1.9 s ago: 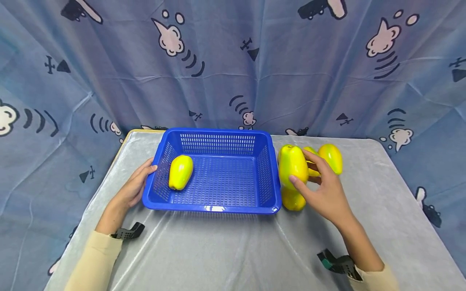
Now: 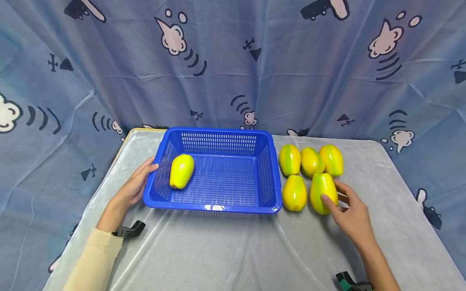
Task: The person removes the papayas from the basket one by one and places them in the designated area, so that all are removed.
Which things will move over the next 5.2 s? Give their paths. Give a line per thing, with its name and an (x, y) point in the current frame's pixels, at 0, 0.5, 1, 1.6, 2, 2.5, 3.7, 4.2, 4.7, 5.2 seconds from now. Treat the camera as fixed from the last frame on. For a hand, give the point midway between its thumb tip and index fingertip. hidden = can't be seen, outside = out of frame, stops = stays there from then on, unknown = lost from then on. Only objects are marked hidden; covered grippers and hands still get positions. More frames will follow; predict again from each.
right hand: (335, 188) (333, 190) (332, 188) (336, 187) (338, 180) (326, 167) (276, 154) (261, 152) (245, 151) (233, 152)

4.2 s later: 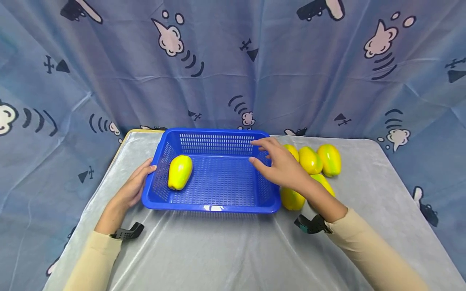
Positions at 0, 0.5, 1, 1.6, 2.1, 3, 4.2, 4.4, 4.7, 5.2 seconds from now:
yellow-green papaya: (180, 172) (180, 172) (180, 172) (180, 172) (180, 172) (181, 171) (187, 170) (191, 167) (192, 166) (200, 164)
right hand: (259, 152) (243, 152) (231, 152) (216, 153) (206, 160) (192, 163) (191, 163) (194, 160) (197, 159) (205, 157)

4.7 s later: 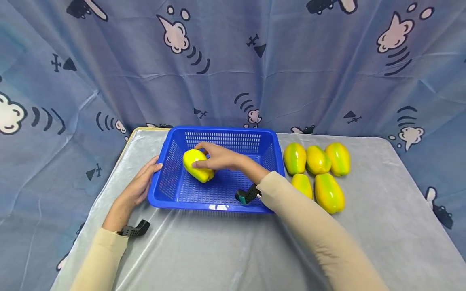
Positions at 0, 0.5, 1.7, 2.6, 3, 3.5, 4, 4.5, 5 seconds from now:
yellow-green papaya: (198, 165) (206, 163) (218, 162) (246, 165) (265, 165) (285, 165) (311, 166) (328, 171) (344, 175)
right hand: (202, 158) (211, 156) (225, 155) (255, 155) (275, 155) (298, 155) (324, 158) (342, 163) (357, 167)

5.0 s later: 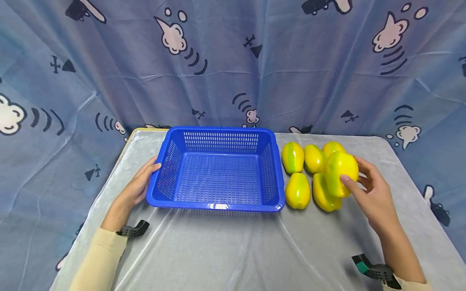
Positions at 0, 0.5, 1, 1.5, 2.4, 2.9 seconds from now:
yellow-green papaya: (341, 174) (353, 180) (351, 187) (347, 192) stops
right hand: (354, 166) (365, 171) (363, 179) (359, 182) stops

